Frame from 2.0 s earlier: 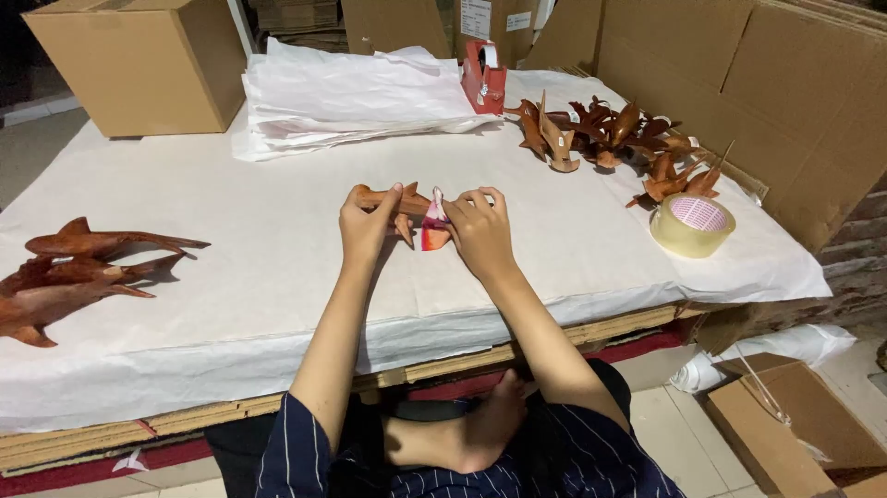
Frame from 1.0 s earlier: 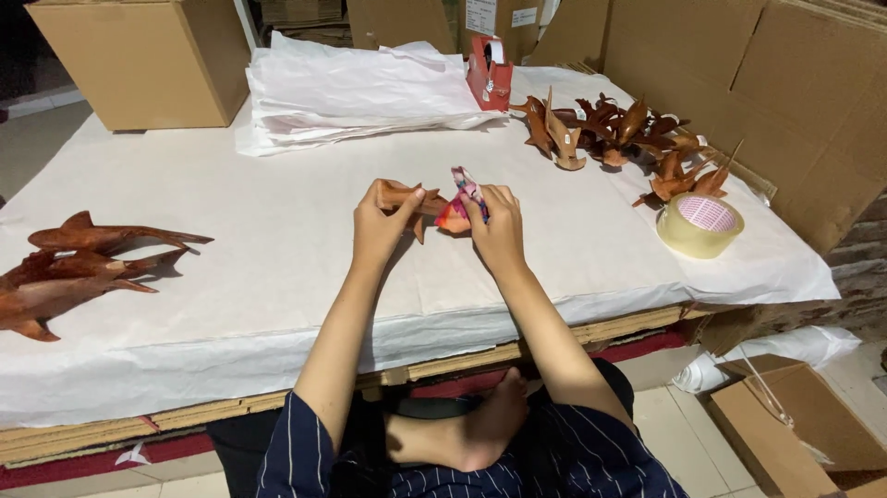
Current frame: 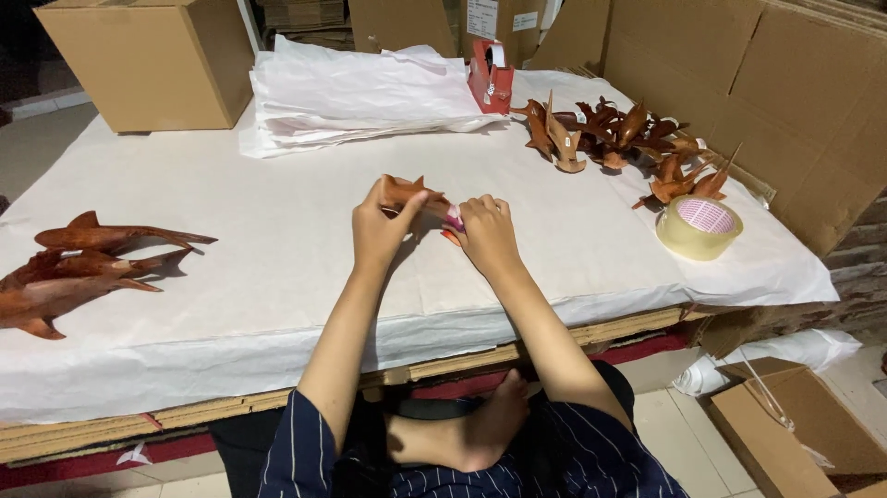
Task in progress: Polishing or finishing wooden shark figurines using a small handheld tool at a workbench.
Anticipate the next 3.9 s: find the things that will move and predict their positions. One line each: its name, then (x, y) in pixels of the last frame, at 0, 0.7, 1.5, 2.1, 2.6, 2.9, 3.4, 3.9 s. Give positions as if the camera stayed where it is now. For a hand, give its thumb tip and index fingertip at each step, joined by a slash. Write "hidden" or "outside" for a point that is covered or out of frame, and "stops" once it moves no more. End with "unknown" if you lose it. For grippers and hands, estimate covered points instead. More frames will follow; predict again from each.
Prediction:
carved wooden hammerhead shark: (430, 202) (438, 210) (412, 197) (392, 199) (401, 196) (416, 219) (422, 240) (440, 243)
small pink multicoloured polishing cloth: (455, 221) (457, 219) (446, 221) (443, 224) (502, 195) (471, 195) (437, 214) (468, 213)
left hand: (431, 192)/(409, 186) (443, 204)/(419, 198) (396, 178)/(377, 185) (362, 173)/(351, 174) (368, 166)/(370, 160) (403, 181)/(398, 173) (422, 198)/(428, 202) (435, 209)/(443, 203)
right hand: (445, 233)/(461, 220) (446, 234)/(468, 219) (431, 233)/(458, 221) (438, 227)/(454, 229) (515, 188)/(507, 210) (479, 195)/(479, 184) (437, 217)/(428, 206) (472, 193)/(473, 185)

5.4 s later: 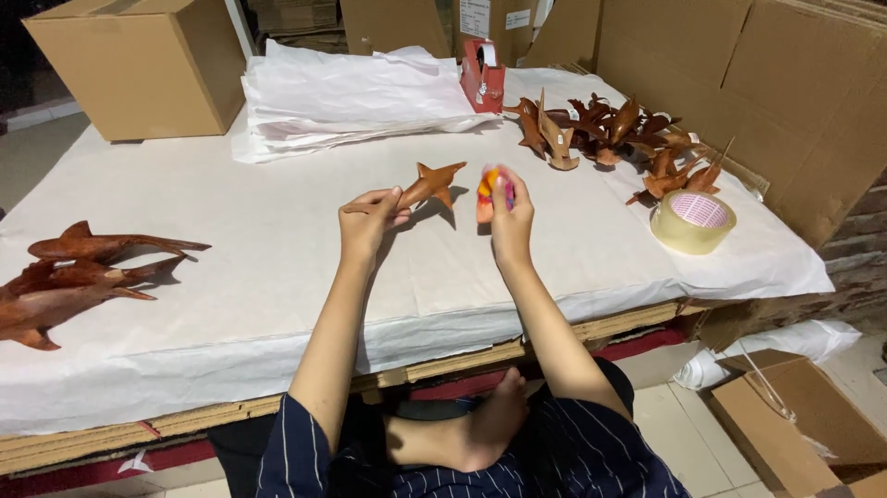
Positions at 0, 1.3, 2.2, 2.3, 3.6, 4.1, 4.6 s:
carved wooden hammerhead shark: (420, 190) (420, 185) (406, 193) (410, 195) (441, 226) (430, 228) (438, 202)
small pink multicoloured polishing cloth: (492, 192) (457, 199) (455, 190) (454, 193) (471, 194) (457, 197) (476, 197)
left hand: (399, 190)/(400, 193) (378, 177)/(386, 182) (398, 185)/(390, 177) (403, 191)/(389, 172) (432, 221)/(440, 202) (419, 215)/(432, 207) (382, 177)/(411, 179)
right hand: (500, 178)/(502, 166) (448, 206)/(458, 180) (463, 196)/(456, 176) (458, 200)/(450, 176) (472, 198)/(471, 171) (458, 199)/(454, 185) (475, 190)/(479, 182)

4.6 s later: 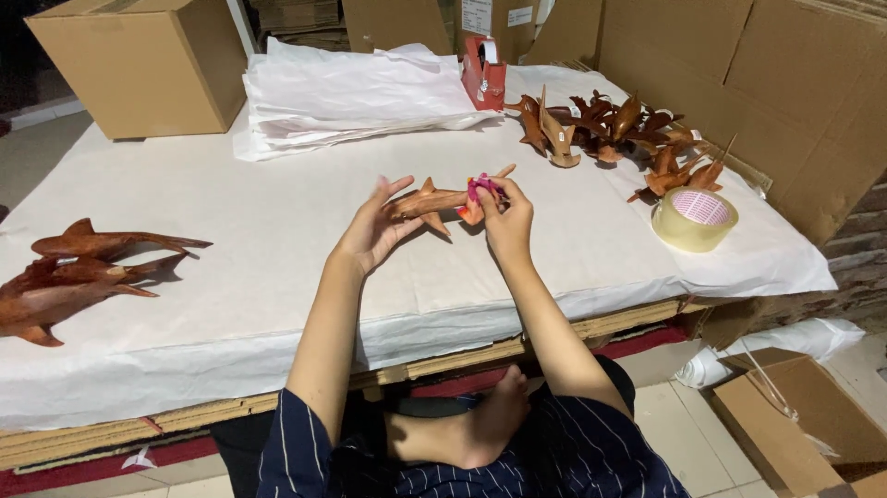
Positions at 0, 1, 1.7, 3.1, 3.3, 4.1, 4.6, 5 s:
small pink multicoloured polishing cloth: (478, 195) (455, 198) (430, 208) (465, 195) (466, 204) (436, 211) (455, 196) (497, 185)
left hand: (383, 175)/(412, 177) (435, 210)/(428, 193) (438, 225)/(431, 196) (426, 214)/(414, 207) (428, 216)/(415, 211) (409, 198)/(424, 208) (407, 197)/(421, 204) (409, 193)/(421, 191)
right hand: (477, 188)/(481, 180) (458, 205)/(450, 183) (446, 210)/(422, 207) (485, 204)/(466, 189) (482, 218)/(467, 199) (449, 218)/(435, 215) (460, 213)/(451, 195) (505, 196)/(511, 170)

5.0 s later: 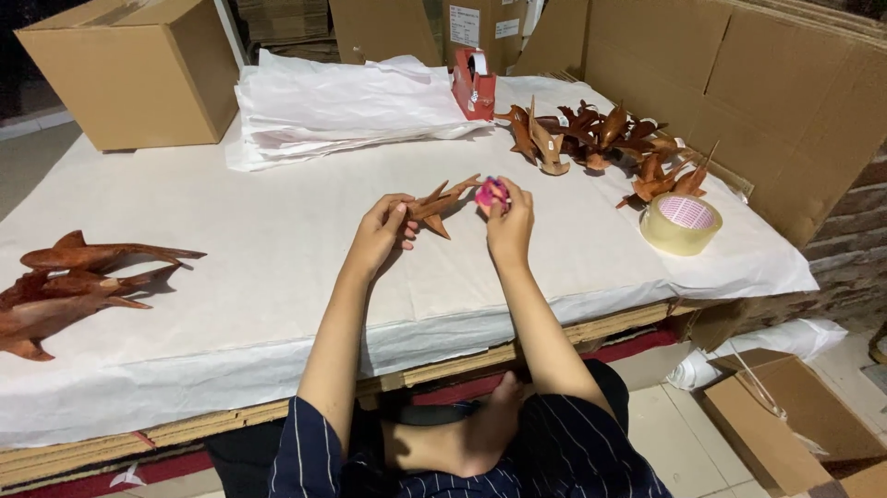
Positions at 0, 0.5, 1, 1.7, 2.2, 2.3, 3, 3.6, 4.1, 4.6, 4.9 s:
small pink multicoloured polishing cloth: (491, 195) (497, 194) (492, 200) (472, 203) (481, 203) (482, 204) (493, 208) (480, 199) (494, 184) (480, 189) (478, 207)
left hand: (405, 204)/(417, 202) (414, 209)/(424, 192) (421, 215)/(410, 201) (415, 214)/(403, 200) (416, 214)/(408, 197) (415, 215)/(408, 198) (414, 220)/(401, 204) (418, 212)/(401, 191) stops
right hand: (499, 205)/(503, 180) (500, 197)/(502, 168) (498, 197)/(488, 186) (476, 205)/(469, 190) (486, 205)/(477, 190) (489, 205)/(477, 190) (497, 203)/(492, 191) (488, 201)/(481, 190) (497, 197)/(501, 182) (483, 192)/(490, 180) (473, 204)/(477, 192)

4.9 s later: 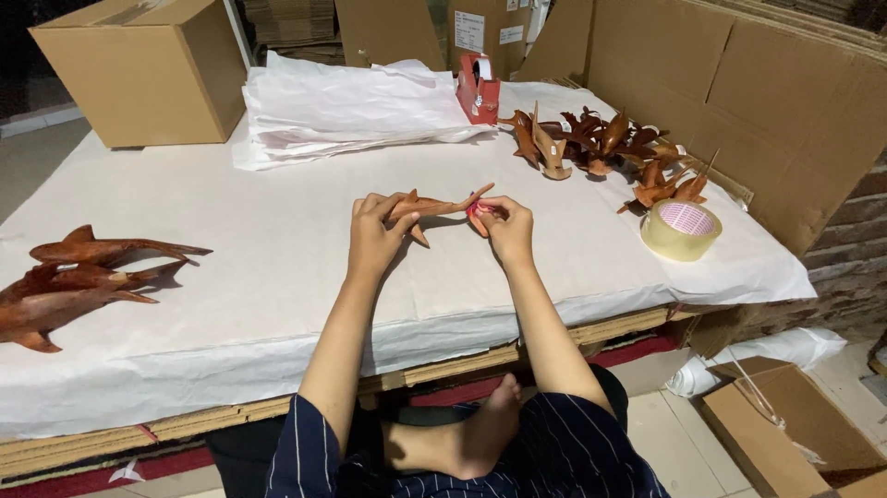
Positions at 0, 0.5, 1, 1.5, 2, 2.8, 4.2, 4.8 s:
carved wooden hammerhead shark: (430, 206) (436, 207) (425, 195) (448, 207) (443, 202) (431, 208) (438, 218) (439, 213)
small pink multicoloured polishing cloth: (480, 213) (469, 214) (484, 201) (459, 227) (513, 186) (467, 198) (470, 212) (493, 201)
left hand: (418, 216)/(403, 195) (428, 222)/(410, 199) (421, 210)/(400, 193) (440, 226)/(425, 203) (435, 223)/(421, 203) (423, 226)/(411, 210) (430, 232)/(420, 212) (429, 232)/(420, 210)
right hand: (475, 210)/(479, 198) (473, 216)/(473, 199) (494, 202)/(493, 196) (461, 225)/(463, 212) (516, 192)/(523, 186) (467, 203)/(465, 190) (467, 214)/(461, 205) (491, 202)/(491, 192)

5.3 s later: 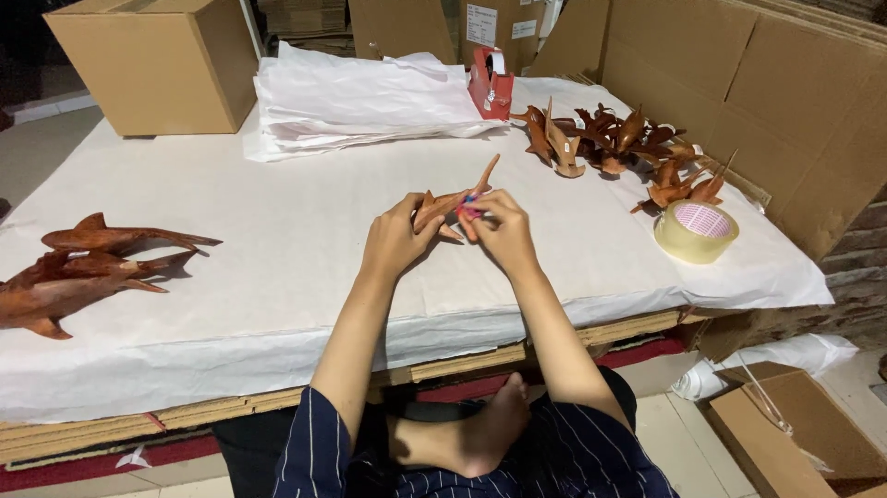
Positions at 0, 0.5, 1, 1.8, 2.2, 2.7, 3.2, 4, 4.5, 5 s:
carved wooden hammerhead shark: (446, 205) (450, 203) (448, 204) (454, 212) (446, 207) (451, 209) (454, 205) (465, 207) (464, 197) (464, 197)
small pink multicoloured polishing cloth: (468, 212) (504, 196) (482, 206) (520, 190) (468, 214) (494, 189) (482, 195) (519, 187) (492, 212) (500, 190)
left hand: (439, 224)/(428, 204) (439, 224)/(428, 203) (441, 224)/(428, 203) (444, 230)/(433, 208) (439, 225)/(428, 204) (443, 226)/(433, 202) (450, 221)/(443, 202) (458, 223)/(449, 201) (453, 219)/(443, 195) (453, 219)/(444, 191)
right hand: (468, 219)/(462, 206) (507, 202)/(507, 189) (480, 206)/(481, 194) (525, 196)/(528, 177) (467, 224)/(458, 211) (503, 199)/(498, 181) (484, 205)/(475, 190) (528, 190)/(530, 170) (494, 213)/(491, 196) (507, 197)/(509, 188)

